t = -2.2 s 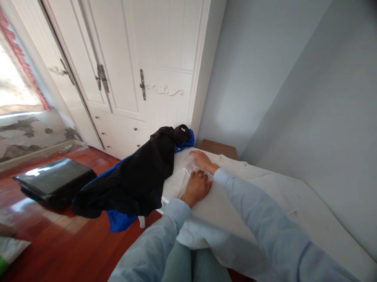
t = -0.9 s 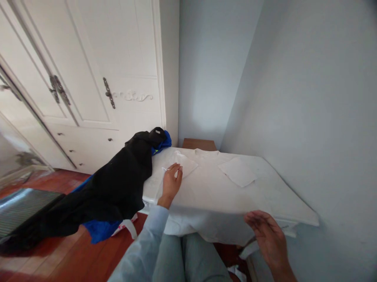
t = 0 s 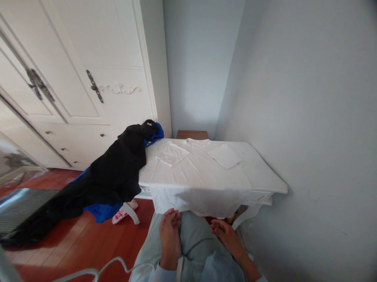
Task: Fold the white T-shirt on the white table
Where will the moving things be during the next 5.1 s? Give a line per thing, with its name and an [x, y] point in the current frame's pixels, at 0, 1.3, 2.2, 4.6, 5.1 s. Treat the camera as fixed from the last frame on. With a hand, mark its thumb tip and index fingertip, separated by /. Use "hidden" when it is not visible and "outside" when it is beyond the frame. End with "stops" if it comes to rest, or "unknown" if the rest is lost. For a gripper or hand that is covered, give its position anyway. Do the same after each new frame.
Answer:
left hand: [174, 213]/[172, 210] [191, 221]/[191, 220] [188, 223]/[188, 221] [160, 210]/[158, 214] [160, 220]/[159, 223]
right hand: [214, 226]/[211, 223] [213, 232]/[209, 229] [212, 234]/[207, 230] unknown

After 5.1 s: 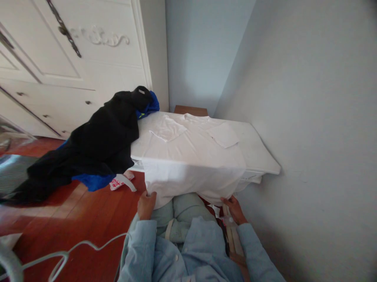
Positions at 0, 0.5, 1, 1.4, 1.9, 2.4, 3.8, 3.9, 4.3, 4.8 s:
white T-shirt: [195, 157] [192, 157] [192, 159] [191, 160] [200, 166] [224, 152] [198, 133] [198, 135] [197, 134] [193, 132]
left hand: [153, 192]/[152, 194] [153, 193]/[151, 192] [147, 194]/[140, 189] [152, 199]/[149, 197] [142, 177]/[142, 169] [134, 146]/[124, 138] [163, 105]/[162, 105] [161, 103]/[160, 102] [164, 112]/[163, 110] [174, 130]/[172, 124]
right hand: [221, 198]/[221, 193] [217, 205]/[217, 203] [230, 204]/[228, 202] [225, 208]/[224, 207] [247, 195]/[242, 191] [292, 172]/[288, 165] [229, 115]/[231, 118] unknown

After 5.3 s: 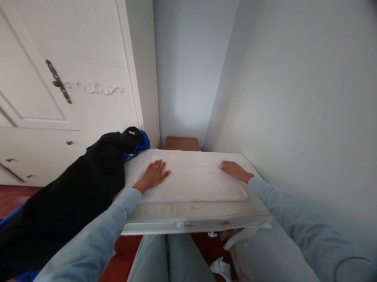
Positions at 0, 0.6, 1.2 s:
right hand: [220, 167]/[218, 164] [204, 159]/[203, 156] [166, 161]/[166, 157]

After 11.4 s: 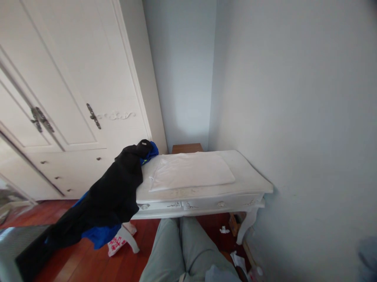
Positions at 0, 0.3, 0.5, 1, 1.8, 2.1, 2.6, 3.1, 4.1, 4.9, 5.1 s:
white T-shirt: [191, 171] [191, 171] [191, 171] [191, 171] [191, 171] [191, 171] [191, 171] [191, 171] [214, 177] [221, 179] [223, 179]

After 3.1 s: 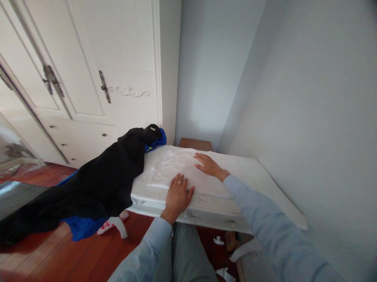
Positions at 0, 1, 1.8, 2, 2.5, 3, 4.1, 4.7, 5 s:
white T-shirt: [198, 174] [230, 189] [234, 190] [237, 191] [246, 193] [246, 192] [243, 191] [244, 185] [244, 185]
left hand: [192, 187]/[188, 180] [209, 194]/[205, 185] [234, 220]/[230, 196] [234, 219]/[230, 197] [238, 207]/[233, 193] [239, 216]/[236, 195] stops

